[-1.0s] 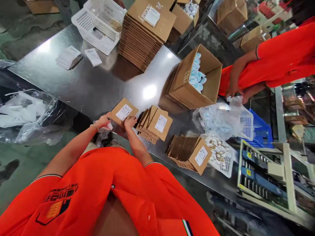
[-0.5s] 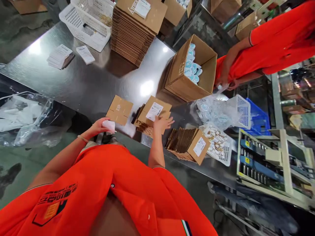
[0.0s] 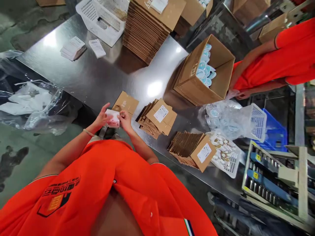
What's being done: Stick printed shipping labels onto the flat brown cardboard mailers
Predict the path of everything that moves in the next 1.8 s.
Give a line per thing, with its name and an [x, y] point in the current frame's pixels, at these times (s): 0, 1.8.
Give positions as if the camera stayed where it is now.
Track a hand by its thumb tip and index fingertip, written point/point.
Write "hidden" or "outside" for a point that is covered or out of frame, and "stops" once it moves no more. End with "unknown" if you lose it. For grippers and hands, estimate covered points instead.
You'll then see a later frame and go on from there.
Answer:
strip of shipping labels: [113, 118] [104, 121]
right hand: [115, 115]/[118, 116] [123, 105]/[126, 99]

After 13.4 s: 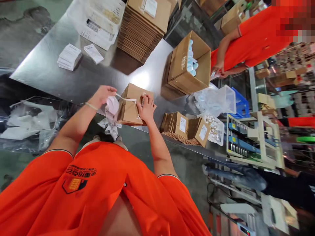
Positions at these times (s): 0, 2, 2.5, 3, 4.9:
strip of shipping labels: [112, 107] [89, 152] [84, 129] [113, 136] [129, 131]
logo-printed brown mailer: [138, 103] [139, 110] [139, 110] [139, 110] [140, 103]
white bundling strap: [126, 100] [40, 104] stops
left hand: [117, 93]/[116, 92] [90, 154]/[90, 152] [87, 137]/[83, 122] unknown
right hand: [137, 100]/[139, 96] [46, 111]/[45, 112] [88, 131]/[92, 131] [112, 131]/[115, 127] [148, 102]/[148, 100]

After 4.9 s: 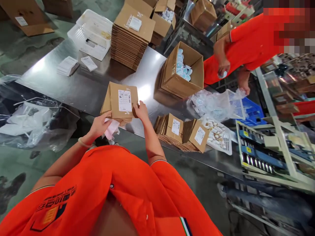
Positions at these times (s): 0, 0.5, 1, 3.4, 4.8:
strip of shipping labels: [112, 128] [108, 128] [105, 134] [98, 128] [111, 127]
logo-printed brown mailer: [124, 101] [150, 114] stops
left hand: [112, 120]/[112, 112] [105, 129]/[100, 114] [101, 130]/[98, 122] [96, 116]/[85, 110] [116, 135]/[113, 131]
right hand: [134, 102]/[136, 100] [122, 129]/[123, 123] [101, 128]/[99, 123] [103, 140]/[103, 137] [126, 99]/[126, 102]

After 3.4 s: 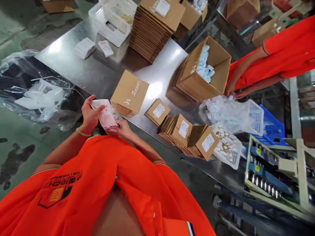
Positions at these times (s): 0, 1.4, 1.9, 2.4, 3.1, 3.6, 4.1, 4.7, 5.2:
strip of shipping labels: [105, 115] [119, 116] [112, 120] [112, 114] [115, 119] stops
white printed shipping label: hidden [131, 97] [129, 90] stops
left hand: [106, 102]/[96, 95] [122, 124]/[119, 120] [110, 117]/[108, 121] [114, 106]/[113, 95] [120, 107]/[125, 99] stops
right hand: [108, 127]/[109, 125] [139, 90]/[138, 93] [130, 81]/[135, 74] [134, 76]/[137, 70] [135, 77]/[131, 78] [131, 77]/[128, 80] [131, 76]/[128, 80] [131, 77]/[129, 80] [131, 79]/[130, 80]

